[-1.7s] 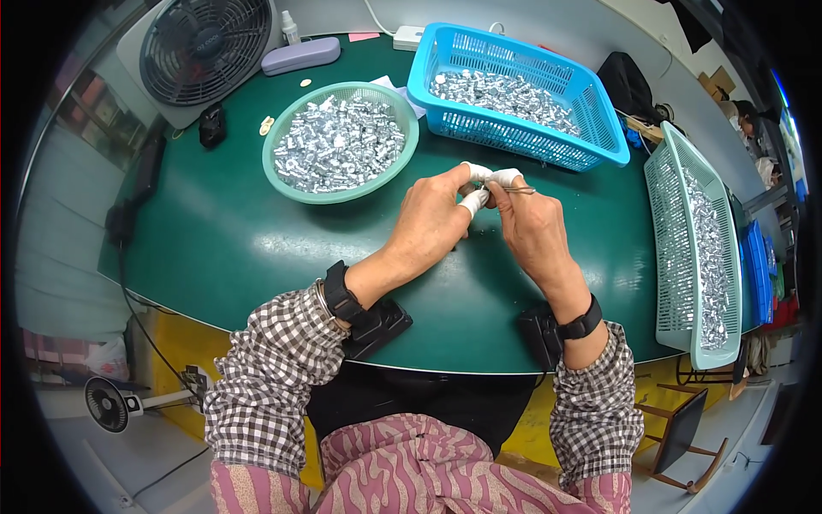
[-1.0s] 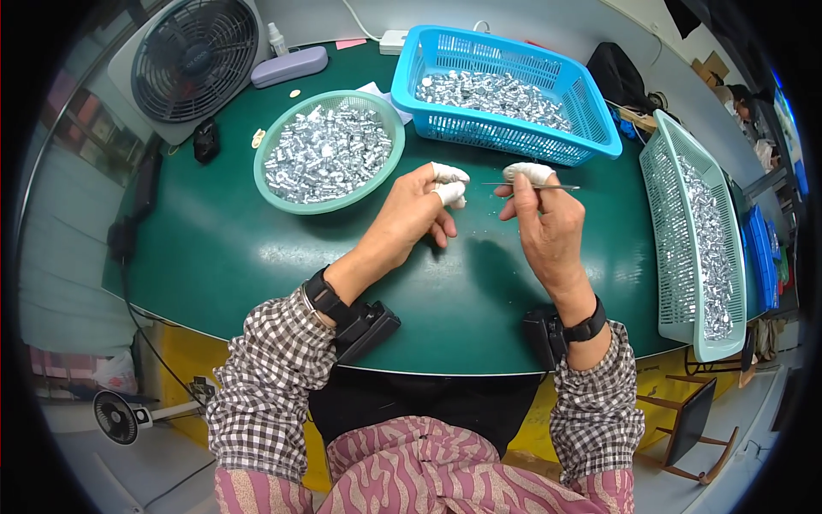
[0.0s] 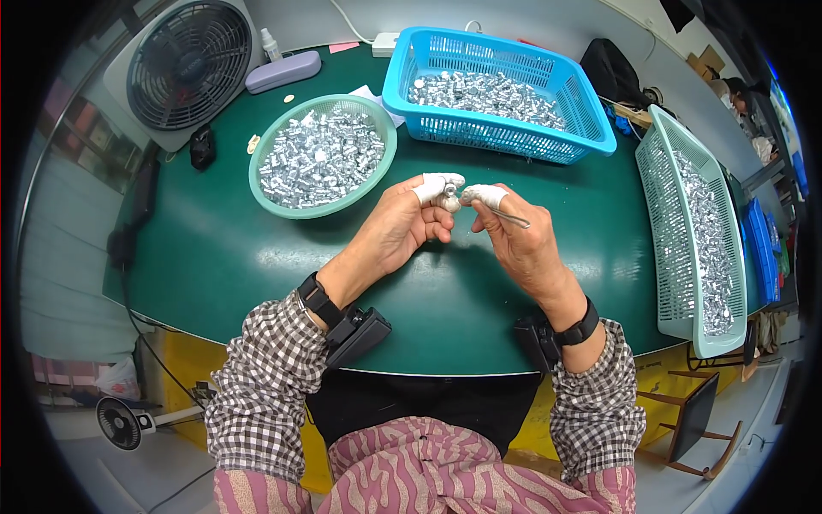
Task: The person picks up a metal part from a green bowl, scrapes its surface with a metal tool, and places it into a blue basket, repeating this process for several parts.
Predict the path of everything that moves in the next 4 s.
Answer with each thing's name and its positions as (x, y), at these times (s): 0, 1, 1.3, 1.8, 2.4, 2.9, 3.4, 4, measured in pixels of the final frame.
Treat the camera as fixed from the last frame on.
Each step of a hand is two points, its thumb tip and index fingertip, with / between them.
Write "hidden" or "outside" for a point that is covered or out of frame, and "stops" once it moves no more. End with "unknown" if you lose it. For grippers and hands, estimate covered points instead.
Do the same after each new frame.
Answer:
thin metal scraping tool: (496, 212) (505, 200) (521, 177) (547, 168) (548, 166) (553, 165) (567, 168) (557, 171)
small silver metal part: (450, 189) (459, 202) (460, 203) (456, 189) (438, 184) (466, 198) hidden hidden
left hand: (443, 185)/(457, 185) (458, 193)/(462, 208) (454, 193)/(460, 201) (456, 195)/(451, 192) (445, 206)/(432, 196) (468, 185)/(471, 194) (472, 87)/(468, 91) (346, 125)/(349, 115)
right hand: (474, 207)/(472, 198) (481, 200)/(477, 199) (500, 180)/(491, 191) (529, 164)/(519, 171) (533, 163)/(522, 169) (547, 159)/(536, 165) (555, 161)/(540, 168) (547, 164)/(533, 171)

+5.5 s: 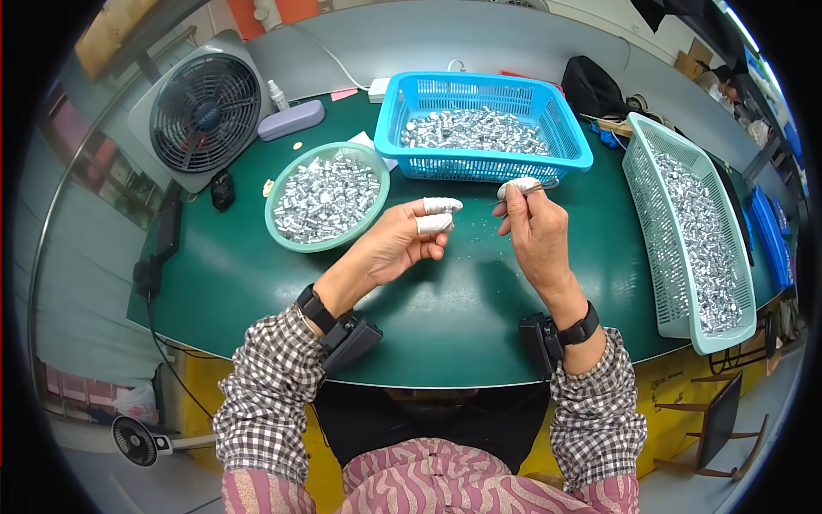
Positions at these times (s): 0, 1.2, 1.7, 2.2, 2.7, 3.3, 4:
thin metal scraping tool: (524, 191) (495, 227) (487, 231) (467, 227) (475, 226) (476, 222) (476, 237)
small silver metal part: (450, 215) (452, 229) (456, 228) (452, 236) (451, 220) (451, 219) (446, 214)
left hand: (445, 215)/(457, 210) (454, 236)/(461, 224) (455, 237)/(463, 226) (455, 242)/(461, 232) (452, 229)/(458, 218) (454, 229)/(458, 218) (445, 226)/(448, 212)
right hand: (508, 191)/(502, 197) (474, 226)/(473, 227) (471, 229)/(471, 226) (462, 233)/(463, 227) (462, 228)/(467, 224) (464, 220)/(461, 207) (463, 230)/(459, 222)

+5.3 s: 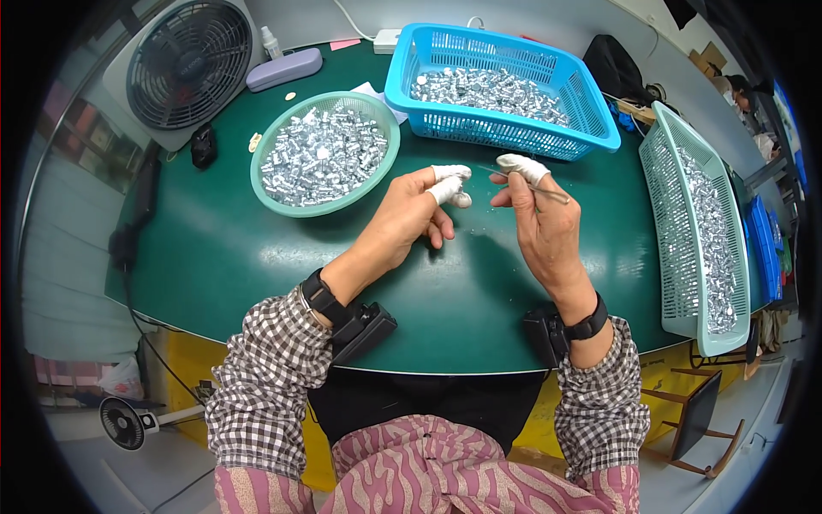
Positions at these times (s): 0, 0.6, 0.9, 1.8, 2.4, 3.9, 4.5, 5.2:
thin metal scraping tool: (523, 182) (505, 198) (500, 203) (513, 189) (543, 171) (552, 162) (514, 182) (501, 191)
small silver metal part: (460, 181) (454, 188) (461, 190) (466, 203) (451, 193) (468, 180) (471, 180) (472, 187)
left hand: (457, 188)/(465, 177) (447, 183)/(459, 184) (452, 187)/(462, 193) (464, 194)/(466, 209) (457, 189)/(462, 198) (465, 176)/(473, 183) (463, 170)/(474, 180) (464, 180)/(473, 190)
right hand: (512, 177)/(504, 171) (485, 197)/(478, 192) (483, 202)/(477, 198) (493, 191)/(482, 195) (519, 169)/(509, 184) (537, 159)/(529, 160) (498, 183)/(501, 172) (487, 196)/(489, 180)

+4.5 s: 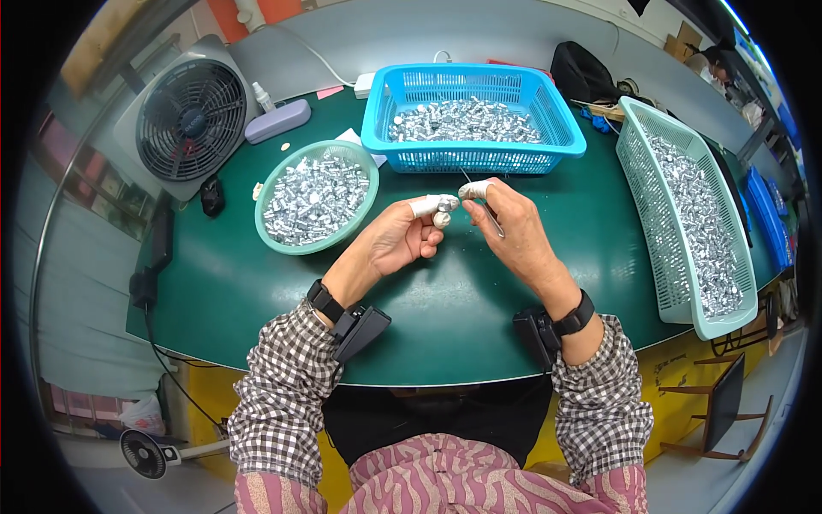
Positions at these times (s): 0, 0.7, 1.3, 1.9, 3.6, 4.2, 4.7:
thin metal scraping tool: (483, 203) (473, 213) (471, 215) (492, 204) hidden (513, 191) (506, 194)
small silver metal part: (446, 207) (448, 213) (453, 222) (453, 218) (427, 203) hidden hidden
left hand: (437, 199)/(449, 207) (440, 208)/(450, 216) (446, 214)/(454, 224) (448, 211)/(461, 219) (425, 216)/(421, 205) (417, 129)/(416, 123) (309, 186)/(316, 179)
right hand: (469, 206)/(471, 196) (462, 220)/(461, 204) (458, 225)/(459, 210) (472, 203)/(469, 200) unknown

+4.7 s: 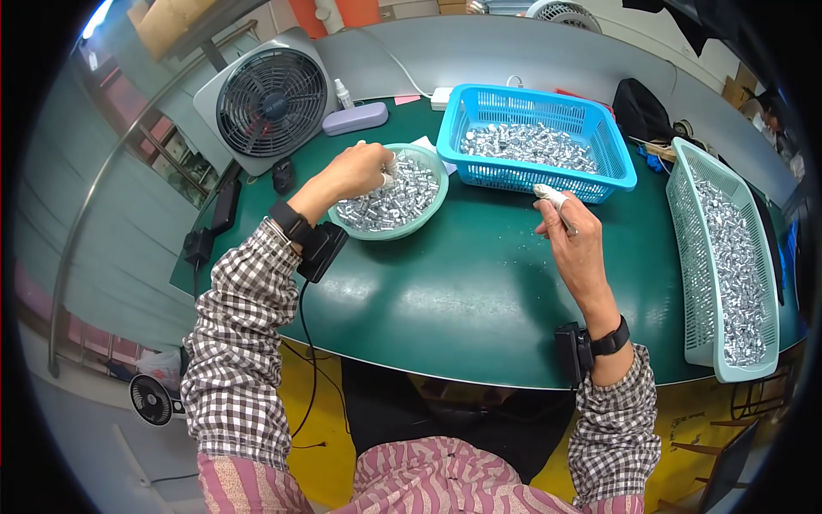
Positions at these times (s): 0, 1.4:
left hand: (383, 182)/(389, 177) (495, 220)/(502, 211)
right hand: (540, 206)/(540, 203) (543, 210)/(532, 218)

